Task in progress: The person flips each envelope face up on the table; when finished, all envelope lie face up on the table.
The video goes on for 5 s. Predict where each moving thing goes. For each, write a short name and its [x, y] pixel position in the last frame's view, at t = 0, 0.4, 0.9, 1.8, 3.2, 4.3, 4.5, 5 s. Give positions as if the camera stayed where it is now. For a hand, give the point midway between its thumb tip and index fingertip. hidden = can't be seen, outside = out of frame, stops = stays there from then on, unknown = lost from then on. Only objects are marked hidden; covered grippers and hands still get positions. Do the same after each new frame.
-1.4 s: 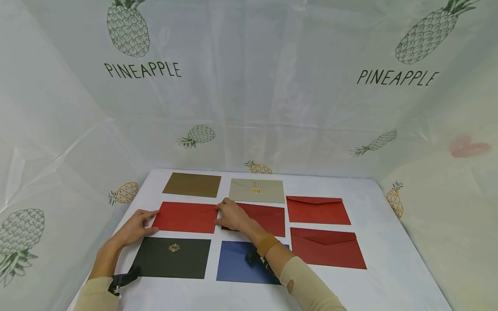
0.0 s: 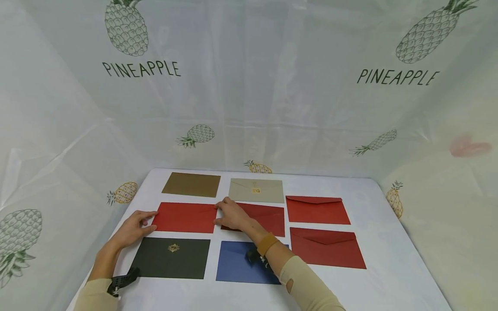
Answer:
left hand: [153, 223] [153, 223] [154, 223] [154, 220] [159, 197] [159, 197] [158, 196] [155, 190]
right hand: [213, 217] [213, 218] [214, 217] [213, 216] [216, 200] [218, 199] [220, 197] [218, 189]

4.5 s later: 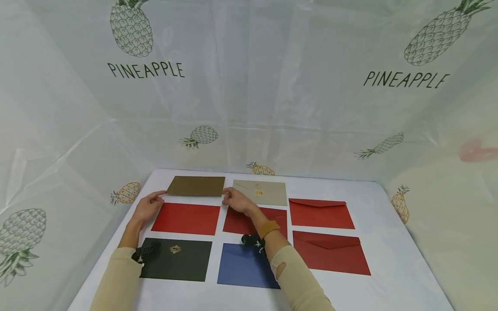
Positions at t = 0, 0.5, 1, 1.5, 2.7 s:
left hand: [161, 197] [158, 191] [161, 187] [162, 183] [163, 182]
right hand: [222, 198] [221, 190] [224, 185] stops

